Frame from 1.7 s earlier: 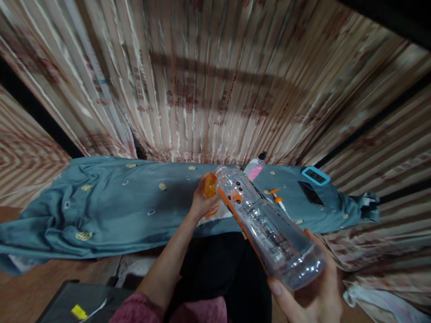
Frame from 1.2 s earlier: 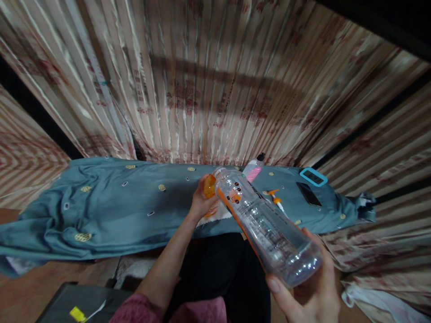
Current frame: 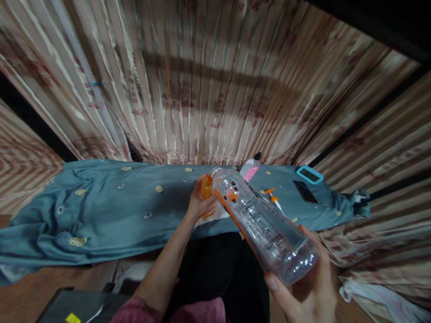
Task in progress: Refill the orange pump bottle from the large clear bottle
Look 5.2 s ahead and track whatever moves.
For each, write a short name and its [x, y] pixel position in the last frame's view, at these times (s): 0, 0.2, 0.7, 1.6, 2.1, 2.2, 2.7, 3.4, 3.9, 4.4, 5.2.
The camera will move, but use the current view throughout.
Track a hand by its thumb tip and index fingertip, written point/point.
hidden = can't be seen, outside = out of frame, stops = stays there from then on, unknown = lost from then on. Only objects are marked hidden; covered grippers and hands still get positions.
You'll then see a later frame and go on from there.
right hand: [266, 264]/[303, 230] [263, 263]/[301, 229] [265, 264]/[302, 229] [263, 265]/[302, 230] [266, 264]/[301, 230] [265, 265]/[301, 230] [266, 264]/[301, 229] [265, 263]/[301, 231] [264, 262]/[298, 233] [262, 261]/[294, 233] [269, 261]/[300, 233]

